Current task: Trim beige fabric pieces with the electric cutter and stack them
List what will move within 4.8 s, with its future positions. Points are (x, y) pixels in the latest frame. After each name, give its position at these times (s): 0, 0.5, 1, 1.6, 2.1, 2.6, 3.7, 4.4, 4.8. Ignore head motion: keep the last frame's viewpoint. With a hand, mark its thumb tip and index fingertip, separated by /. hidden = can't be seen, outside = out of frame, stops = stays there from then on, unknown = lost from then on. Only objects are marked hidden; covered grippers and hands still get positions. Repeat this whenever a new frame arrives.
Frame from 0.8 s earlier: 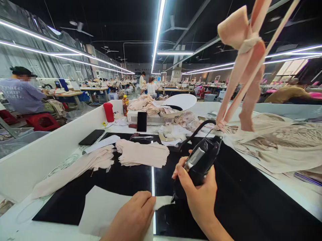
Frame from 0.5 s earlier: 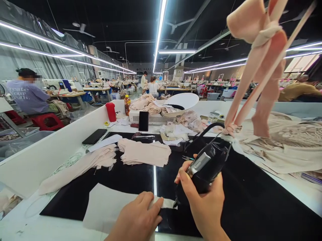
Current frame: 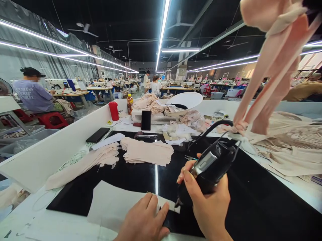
black electric cutter: (210, 169) (201, 164) (191, 159) (185, 157) (180, 157) (175, 155) (186, 165) (176, 157) (175, 155)
beige fabric piece: (122, 208) (121, 208) (120, 207) (118, 206) (118, 206) (118, 205) (128, 201) stops
left hand: (165, 225)/(166, 203) (164, 224)/(166, 204) (161, 216)/(165, 204) (157, 217)/(164, 204) (157, 218)/(165, 205) (161, 221)/(165, 207) (144, 212)/(157, 206) (154, 222)/(156, 207) (153, 222)/(156, 207)
right hand: (182, 168)/(196, 162) (176, 167)/(190, 158) (170, 161)/(179, 158) (168, 158)/(175, 153) (164, 158)/(171, 153) (159, 157)/(167, 156) (162, 168)/(175, 161) (157, 159)/(168, 151) (158, 157)/(167, 152)

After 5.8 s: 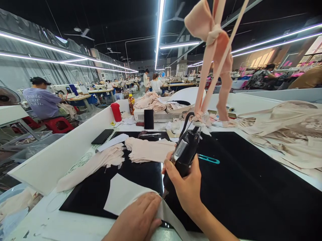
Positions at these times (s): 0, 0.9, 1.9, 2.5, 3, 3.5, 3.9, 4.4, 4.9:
black electric cutter: (184, 154) (208, 166) (206, 166) (206, 159) (201, 156) (196, 153) (204, 157) (206, 160) (206, 165)
beige fabric piece: (136, 199) (134, 204) (134, 203) (134, 203) (132, 206) (133, 209) (134, 215) (134, 215) (133, 212)
left hand: (156, 214)/(164, 201) (153, 199)/(158, 189) (170, 217)/(176, 213) (166, 220)/(173, 213) (168, 225)/(173, 213) (172, 228)/(174, 212) (175, 236)/(170, 210) (174, 239)/(172, 209) (173, 237)/(171, 212)
right hand: (165, 158)/(174, 151) (183, 168)/(194, 155) (183, 170)/(193, 159) (183, 162)/(193, 152) (178, 160)/(189, 151) (175, 157)/(185, 150) (181, 160)/(193, 150) (182, 164)/(193, 154) (180, 169)/(191, 157)

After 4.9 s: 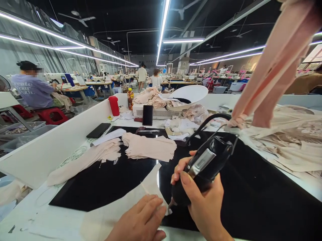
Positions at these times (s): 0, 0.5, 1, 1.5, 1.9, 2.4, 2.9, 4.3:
black electric cutter: (206, 165) (204, 168) (197, 156) (194, 156) (204, 163) (206, 161) (198, 156) (202, 161)
beige fabric piece: (127, 208) (124, 207) (125, 208) (127, 211) (132, 214) (133, 216) (133, 216) (163, 217)
left hand: (166, 234)/(165, 209) (160, 224)/(165, 205) (166, 229)/(166, 205) (168, 232)/(168, 207) (170, 226)/(165, 207) (171, 230)/(168, 205) (171, 231)/(167, 206) (158, 201)/(164, 196)
right hand: (178, 168)/(191, 156) (179, 168)/(191, 159) (175, 157)/(184, 155) (172, 159)/(181, 155) (178, 165)/(190, 155) (180, 162)/(192, 152) (175, 158)/(186, 150) (177, 162)/(189, 152)

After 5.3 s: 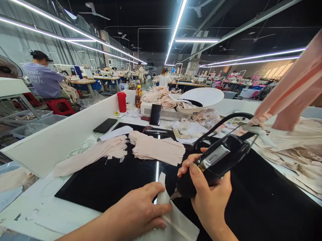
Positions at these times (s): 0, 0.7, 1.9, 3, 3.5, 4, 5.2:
black electric cutter: (215, 162) (203, 155) (205, 161) (218, 150) (262, 159) stops
beige fabric piece: (171, 222) (172, 222) (173, 222) (168, 215) (168, 188) (148, 177) (153, 147)
left hand: (167, 228)/(172, 209) (167, 227)/(173, 208) (159, 196)/(167, 195) (157, 185)/(161, 186) (163, 186)/(159, 189) (138, 158)/(137, 159) (138, 137)/(138, 134)
right hand: (188, 161)/(201, 154) (182, 154)/(194, 153) (183, 161)/(195, 156) (189, 151)/(198, 147) (172, 169)/(162, 170) unknown

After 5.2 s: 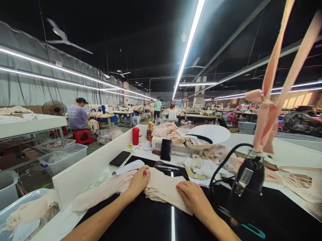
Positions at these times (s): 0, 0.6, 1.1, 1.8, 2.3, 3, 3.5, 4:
beige fabric piece: (103, 189) (103, 189) (107, 189) (112, 185) (108, 187) (114, 197) outside outside
left hand: (150, 172)/(149, 169) (113, 181)/(110, 180) (123, 177)/(121, 174) (122, 175)/(119, 171) (121, 175)/(119, 171) (127, 187)/(129, 190) (150, 226)/(149, 235) (161, 237)/outside
right hand: (180, 188)/(175, 189) (168, 207)/(163, 203) (165, 218)/(159, 220) (166, 227)/(158, 231) (166, 232)/(159, 238) (153, 226)/(151, 214) (158, 219)/(153, 229) (164, 227)/(163, 233)

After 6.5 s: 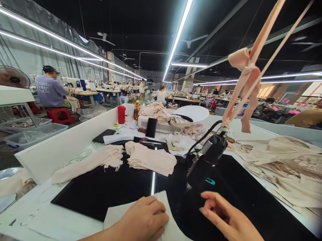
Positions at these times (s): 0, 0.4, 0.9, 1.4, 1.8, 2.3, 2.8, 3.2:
black electric cutter: (206, 159) (202, 157) (190, 152) (190, 152) (190, 152) stops
left hand: (164, 225)/(165, 221) (175, 219)/(172, 208) (180, 227)/(174, 210) (179, 221)/(174, 210) (178, 221)/(174, 212) (176, 227)/(171, 209) (174, 222)/(171, 208) (175, 222)/(171, 208)
right hand: (201, 201)/(201, 190) (185, 156)/(196, 152) (179, 156)/(188, 152) (181, 157)/(188, 150) (180, 157)/(188, 149) (179, 158)/(186, 158) (181, 157)/(188, 151) (178, 158)/(185, 156)

